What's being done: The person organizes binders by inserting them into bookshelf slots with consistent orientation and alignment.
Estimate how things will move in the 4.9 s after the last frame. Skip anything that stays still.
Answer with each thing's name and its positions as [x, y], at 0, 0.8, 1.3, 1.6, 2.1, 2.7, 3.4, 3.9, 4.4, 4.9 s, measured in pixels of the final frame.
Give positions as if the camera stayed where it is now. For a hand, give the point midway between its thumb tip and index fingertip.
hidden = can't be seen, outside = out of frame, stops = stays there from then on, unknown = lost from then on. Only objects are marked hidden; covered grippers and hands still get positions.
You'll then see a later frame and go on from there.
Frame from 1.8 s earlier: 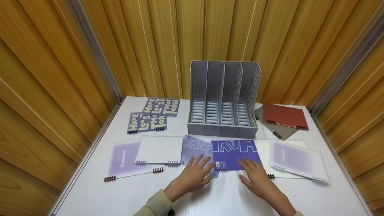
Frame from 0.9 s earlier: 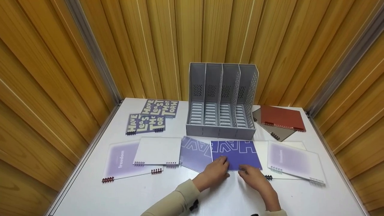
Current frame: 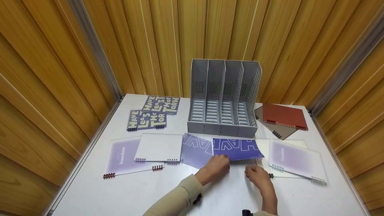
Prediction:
dark purple HAVE notebook: [237, 149] [237, 150] [237, 152] [237, 152] [240, 151] [243, 149] [243, 148] [267, 136] [277, 124] [274, 115]
left hand: [229, 166] [230, 167] [230, 167] [230, 159] [205, 125] [197, 116] [193, 119] stops
right hand: [249, 171] [249, 162] [248, 161] [248, 164] [252, 164] [256, 163] [255, 161] [281, 150] [288, 139] [282, 130]

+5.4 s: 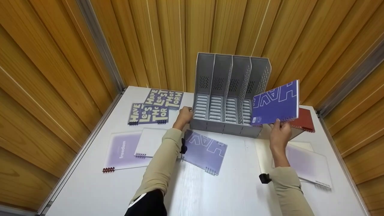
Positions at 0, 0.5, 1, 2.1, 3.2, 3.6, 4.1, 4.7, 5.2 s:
dark purple HAVE notebook: [275, 105] [260, 104] [255, 101] [256, 95] stops
left hand: [197, 113] [197, 113] [198, 113] [198, 114] [196, 113] [196, 112] [190, 116] [203, 157] [204, 162]
right hand: [282, 120] [267, 115] [260, 111] [261, 109] [258, 106] [257, 118] [236, 140] [233, 154] [230, 156]

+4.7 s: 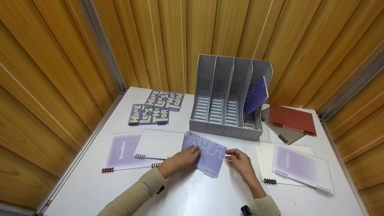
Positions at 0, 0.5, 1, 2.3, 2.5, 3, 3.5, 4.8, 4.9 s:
light purple HAVE notebook: [205, 154] [205, 154] [205, 153] [213, 151] [216, 150] [217, 151] [218, 148] [238, 135] [239, 134]
left hand: [202, 160] [203, 164] [202, 162] [212, 168] [216, 169] [215, 165] [210, 158] [196, 117] [196, 119]
right hand: [232, 157] [229, 158] [231, 155] [217, 163] [219, 163] [224, 163] [227, 161] [247, 149] [248, 148]

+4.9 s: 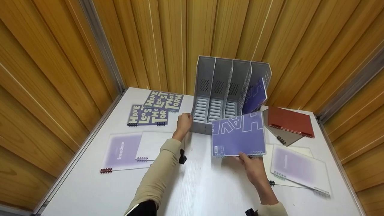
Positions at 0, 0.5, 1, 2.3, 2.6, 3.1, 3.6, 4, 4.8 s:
light purple HAVE notebook: [238, 135] [242, 131] [249, 128] [276, 119] [275, 118] [276, 112] [259, 106] [260, 107] [253, 101]
right hand: [247, 150] [249, 145] [255, 144] [279, 132] [278, 130] [278, 125] [262, 120] [262, 120] [253, 116]

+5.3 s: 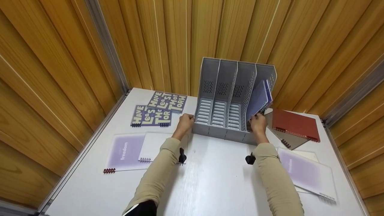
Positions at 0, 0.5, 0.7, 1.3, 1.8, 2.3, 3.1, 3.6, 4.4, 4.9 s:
white ring-bound notebook: [152, 146] [152, 146] [152, 146] [152, 146] [152, 146] [152, 146] [152, 146] [160, 157] [160, 142] [161, 140]
left hand: [197, 122] [198, 123] [197, 123] [197, 123] [198, 120] [178, 137] [159, 157] [157, 160] [157, 151] [166, 146]
right hand: [256, 116] [259, 116] [258, 116] [258, 116] [254, 118] [220, 140] [194, 155] [194, 156] [183, 158] [181, 145]

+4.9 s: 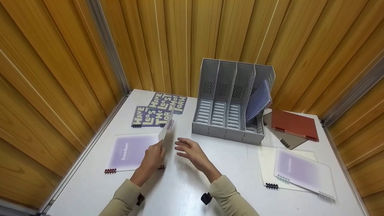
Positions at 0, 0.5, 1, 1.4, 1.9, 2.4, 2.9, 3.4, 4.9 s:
white ring-bound notebook: [167, 130] [186, 127] [211, 121] [243, 111] [252, 104] [244, 98] [243, 98] stops
left hand: [167, 145] [185, 150] [190, 130] [197, 120] [197, 120] [196, 120] [197, 119] [197, 118] [130, 170]
right hand: [182, 144] [186, 142] [215, 138] [243, 130] [250, 121] [245, 113] [244, 108] [239, 111] [196, 144]

